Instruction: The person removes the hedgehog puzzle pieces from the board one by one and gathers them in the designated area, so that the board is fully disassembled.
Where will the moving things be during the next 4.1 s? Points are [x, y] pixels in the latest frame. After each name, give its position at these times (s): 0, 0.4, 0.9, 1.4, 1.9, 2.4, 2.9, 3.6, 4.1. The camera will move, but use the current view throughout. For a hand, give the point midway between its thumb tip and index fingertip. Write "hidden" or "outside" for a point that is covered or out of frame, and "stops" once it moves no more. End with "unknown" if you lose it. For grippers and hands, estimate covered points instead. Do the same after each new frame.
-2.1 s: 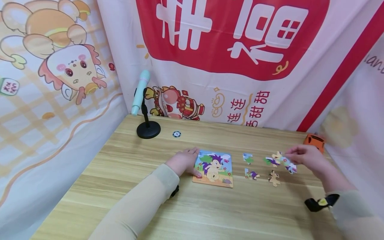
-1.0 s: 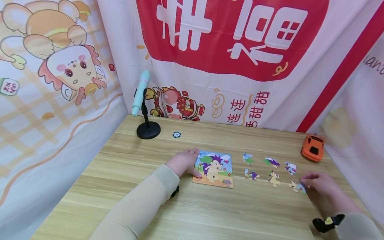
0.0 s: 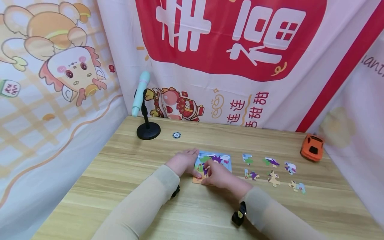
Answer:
orange puzzle corner piece with red fruit: [199, 178] [200, 176] [201, 175] [202, 174] [223, 167] [251, 178] [254, 192] stops
right hand: [199, 175] [200, 176] [200, 176] [203, 170] [224, 164] [252, 174] [252, 187] [250, 176] [219, 175]

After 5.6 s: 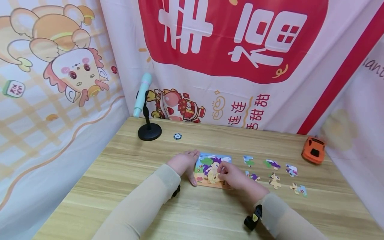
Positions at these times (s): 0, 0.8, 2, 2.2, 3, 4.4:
tan hedgehog body puzzle edge piece: [214, 177] [246, 168] [278, 202] stops
right hand: [215, 174] [247, 164] [278, 188] [271, 174] [221, 177] [223, 169]

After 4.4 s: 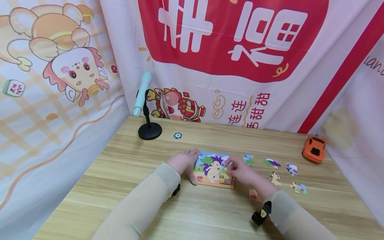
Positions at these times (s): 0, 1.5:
green and orange puzzle corner piece with purple spot: [226, 178] [308, 205]
right hand: [223, 168] [303, 194]

